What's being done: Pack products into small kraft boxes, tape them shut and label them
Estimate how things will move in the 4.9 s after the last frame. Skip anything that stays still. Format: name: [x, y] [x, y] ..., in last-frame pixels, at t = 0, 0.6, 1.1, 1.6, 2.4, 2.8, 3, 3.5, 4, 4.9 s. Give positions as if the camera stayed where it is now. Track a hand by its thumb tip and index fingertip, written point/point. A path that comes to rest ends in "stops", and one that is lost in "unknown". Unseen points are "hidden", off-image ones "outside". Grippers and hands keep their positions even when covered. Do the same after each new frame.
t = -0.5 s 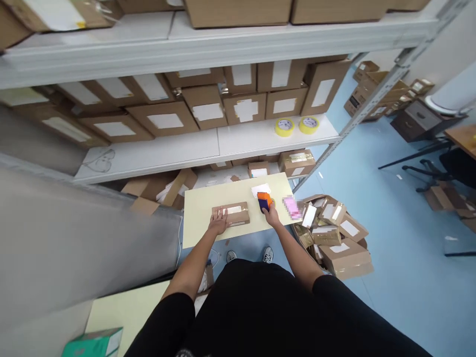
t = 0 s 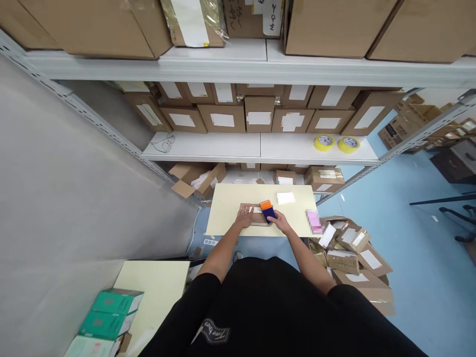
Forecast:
small kraft box: [254, 214] [255, 216] [255, 216] [255, 216] [255, 216] [255, 216] [256, 215] [266, 216] [266, 216] hidden
orange and blue tape dispenser: [268, 210] [269, 218] [264, 212] [266, 211] [260, 211] [260, 209] [260, 210] [278, 213] [298, 218] [246, 209]
left hand: [255, 218]/[253, 208] [267, 209]/[266, 211] [258, 204]/[259, 206] [230, 199]/[232, 201] unknown
right hand: [267, 217]/[268, 214] [267, 226]/[270, 222] [265, 214]/[268, 216] [268, 213]/[275, 214] [261, 213]/[267, 212] [259, 212]/[267, 211] [258, 213]/[266, 211] [276, 216]/[284, 211] [296, 220]/[306, 220] [245, 211]/[255, 206]

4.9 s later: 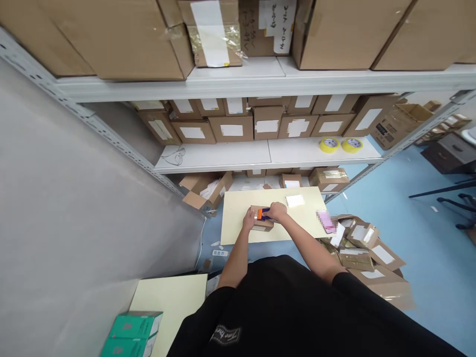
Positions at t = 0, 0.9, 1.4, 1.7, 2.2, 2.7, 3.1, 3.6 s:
small kraft box: hidden [275, 215] [260, 219] [268, 220] [279, 219] [265, 216] [254, 219] [258, 217]
orange and blue tape dispenser: [264, 213] [298, 216] [259, 215] [269, 218] [317, 222] [283, 211] [256, 212] [291, 215]
right hand: [262, 215]/[271, 209] [296, 216]/[306, 218] [257, 218]/[265, 213] [268, 219]/[275, 215] [316, 221]/[323, 219] [281, 211]/[290, 210] [255, 212]/[262, 207] [289, 215]/[296, 211]

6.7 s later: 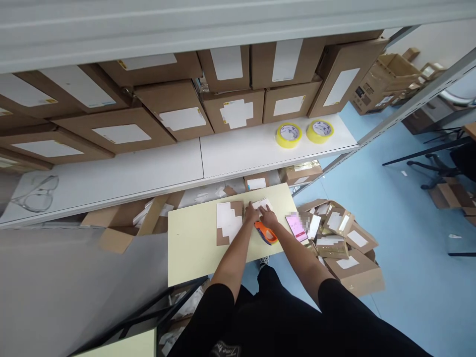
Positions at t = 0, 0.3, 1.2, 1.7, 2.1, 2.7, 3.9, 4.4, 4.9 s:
white label strip: [262, 206] [265, 204] [271, 199] [240, 210] [272, 204] stops
single white label: hidden hidden hidden [243, 223] [209, 225] [215, 232] [225, 247] [240, 249] [174, 234]
left hand: [257, 210]/[250, 203] [266, 211]/[263, 210] [271, 206]/[268, 199] [243, 234]/[239, 232] [213, 237]/[214, 234] [221, 246]/[219, 239] [226, 253]/[231, 249] [242, 251]/[243, 248] [158, 249]/[168, 245]
right hand: [261, 219]/[258, 207] [264, 209]/[266, 200] [289, 208]/[286, 204] [247, 219]/[244, 205] [235, 236]/[233, 233] [238, 244]/[238, 242] [237, 260]/[240, 256] [239, 253]/[245, 247] [236, 236]/[244, 229]

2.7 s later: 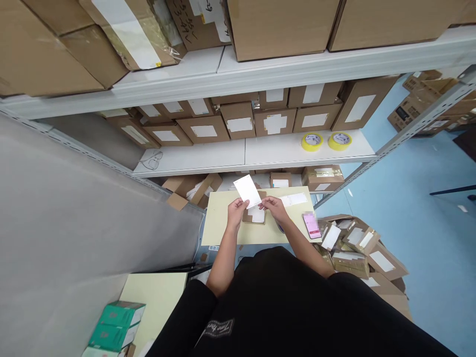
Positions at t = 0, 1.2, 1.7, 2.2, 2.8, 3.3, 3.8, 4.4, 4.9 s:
single white label: [248, 191] [252, 202] [262, 207] [220, 192] [162, 214] [171, 204] [232, 204] [249, 209] [251, 210]
label backing paper: hidden hidden hidden [256, 199] [189, 197] hidden hidden hidden hidden
left hand: [250, 200]/[248, 200] [252, 206]/[255, 207] [263, 207]/[264, 209] [211, 196]/[215, 199] [156, 217]/[164, 218] [174, 211]/[178, 213] [224, 209]/[224, 208] [242, 216]/[239, 217] [243, 217]/[241, 219]
right hand: [261, 201]/[261, 203] [259, 210]/[261, 212] [261, 207]/[265, 208] [260, 197]/[266, 196] [186, 196]/[194, 194] [181, 201]/[186, 208] [228, 209]/[235, 213] [251, 216]/[255, 210] [252, 217]/[255, 212]

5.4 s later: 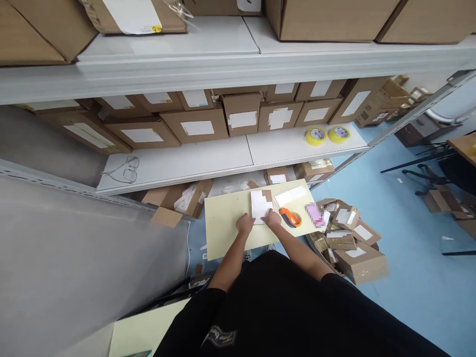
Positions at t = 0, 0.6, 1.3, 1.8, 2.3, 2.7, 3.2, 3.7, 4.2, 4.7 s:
small kraft box: [262, 205] [256, 206] [252, 198] [333, 202] [368, 225] [354, 224] stops
left hand: [256, 218]/[252, 218] [255, 222]/[253, 206] [251, 212]/[243, 198] [332, 213]/[329, 196] [371, 219]/[364, 206] [360, 207]/[353, 197] [304, 203]/[298, 191] [248, 215]/[245, 206] [270, 230]/[266, 224] [276, 235]/[273, 229]

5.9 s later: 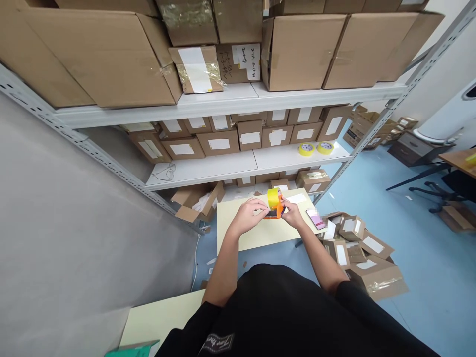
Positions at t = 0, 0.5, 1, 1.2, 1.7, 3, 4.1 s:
orange and blue tape dispenser: [274, 204] [265, 203] [277, 190] [282, 184] [288, 156] [287, 152] hidden
left hand: [270, 212]/[271, 213] [257, 203]/[258, 207] [262, 178]/[265, 182] [272, 173]/[274, 172] [274, 169]/[268, 157] [241, 218]/[237, 211] outside
right hand: [274, 212]/[277, 211] [265, 214]/[268, 209] [278, 200]/[279, 191] [282, 192]/[282, 185] [292, 165]/[288, 159] [250, 203]/[245, 196] [156, 335]/[149, 329]

